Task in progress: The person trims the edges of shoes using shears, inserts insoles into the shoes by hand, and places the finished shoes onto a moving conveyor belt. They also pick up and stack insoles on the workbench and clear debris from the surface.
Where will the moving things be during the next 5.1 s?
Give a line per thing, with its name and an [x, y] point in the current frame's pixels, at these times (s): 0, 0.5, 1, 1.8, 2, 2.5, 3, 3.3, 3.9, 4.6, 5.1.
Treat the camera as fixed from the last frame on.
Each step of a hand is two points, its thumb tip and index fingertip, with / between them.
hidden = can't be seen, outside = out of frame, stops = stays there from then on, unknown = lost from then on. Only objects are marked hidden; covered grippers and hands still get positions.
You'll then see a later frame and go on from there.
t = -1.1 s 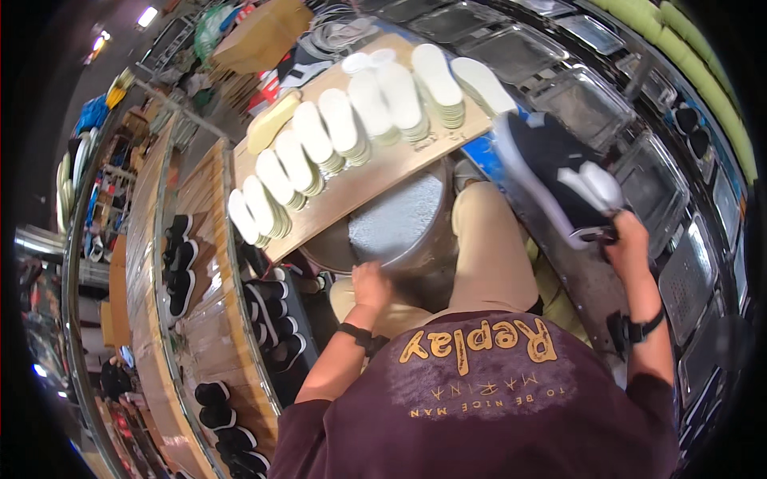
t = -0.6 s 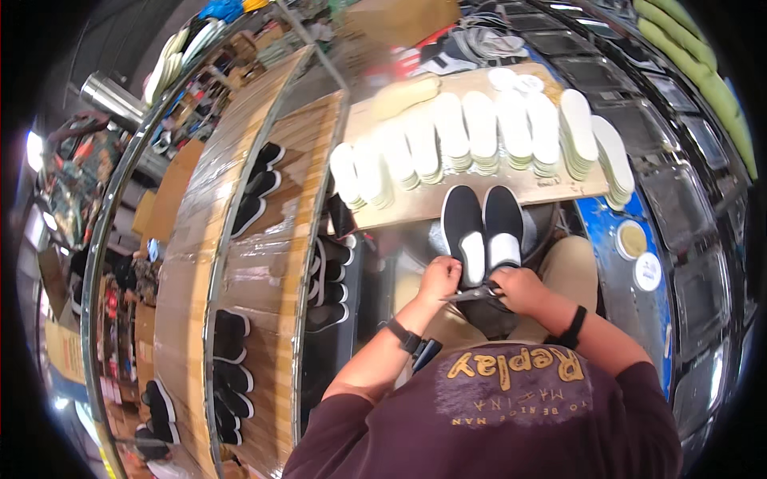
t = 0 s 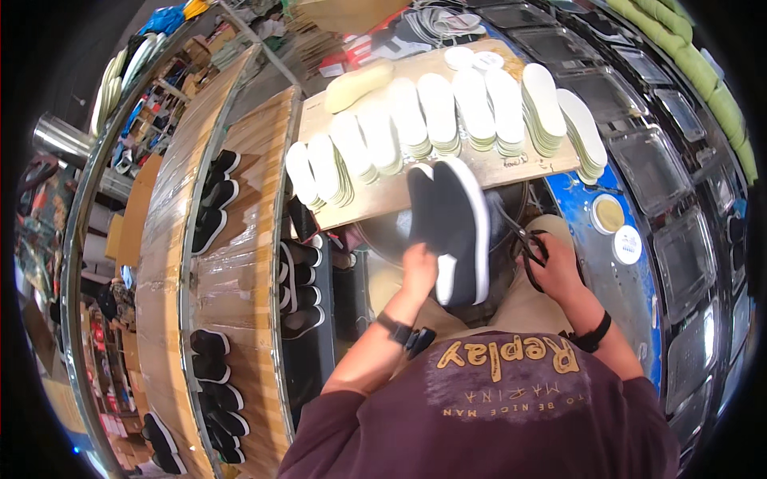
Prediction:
pair of black slip-on shoes: [449, 230] [413, 266] [401, 272] [455, 217] [469, 224] [469, 224] [469, 224] [469, 224] [469, 224] [462, 227] [458, 222]
black-handled shears: [523, 239] [463, 239] [491, 238] hidden hidden hidden hidden hidden hidden hidden hidden
white insole with green underside: [543, 99] [543, 99] [543, 99] [543, 99] [543, 99] [544, 98] [520, 77] [402, 125] [448, 259] [443, 238] [448, 243]
white insole with green underside: [581, 127] [581, 127] [581, 127] [581, 127] [581, 127] [579, 122] [582, 125] [606, 120] [520, 250] [483, 244] [477, 238]
left hand: [433, 243]/[436, 247] [408, 265]/[418, 267] [413, 264]/[427, 262] [453, 233]/[448, 230] [458, 224]/[458, 215] [557, 141]/[555, 125] [517, 88]/[514, 88] [349, 152]/[354, 144] [450, 304]/[447, 300] [446, 266]/[446, 265] [489, 288]/[475, 270]
right hand: [521, 260]/[536, 245] [464, 262]/[484, 249] [498, 258]/[519, 251] [627, 317]/[635, 314] [615, 240]/[619, 234] [591, 170]/[592, 161] [604, 155]/[603, 154] [642, 175]/[639, 169] [558, 257]/[559, 247] [490, 276]/[489, 270] [488, 251]/[489, 250]

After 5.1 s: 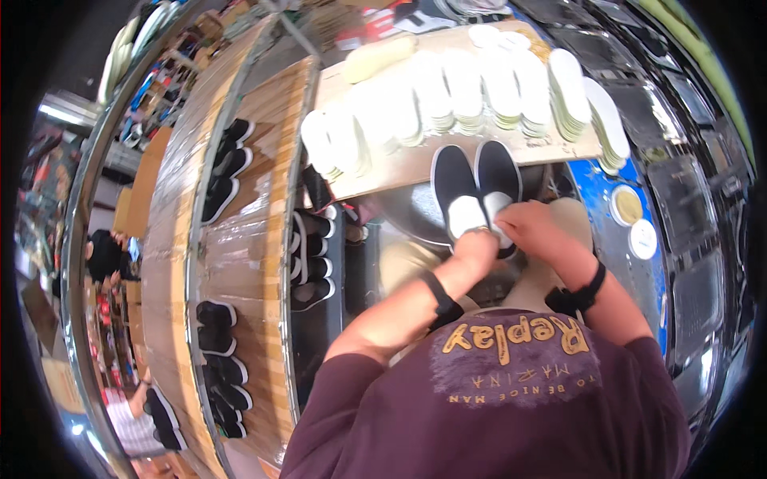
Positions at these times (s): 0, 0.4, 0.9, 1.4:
pair of black slip-on shoes: [478, 195] [422, 198] [233, 31] [195, 70]
white insole with green underside: [465, 217] [393, 210] hidden hidden
white insole with green underside: [497, 212] [434, 196] hidden hidden
left hand: [505, 265]/[492, 246] [449, 261]/[424, 238] [256, 53]/[227, 54] [375, 115]/[373, 117]
right hand: [507, 226]/[508, 225] [574, 236]/[573, 235] [597, 258]/[595, 255] [587, 246]/[586, 245]

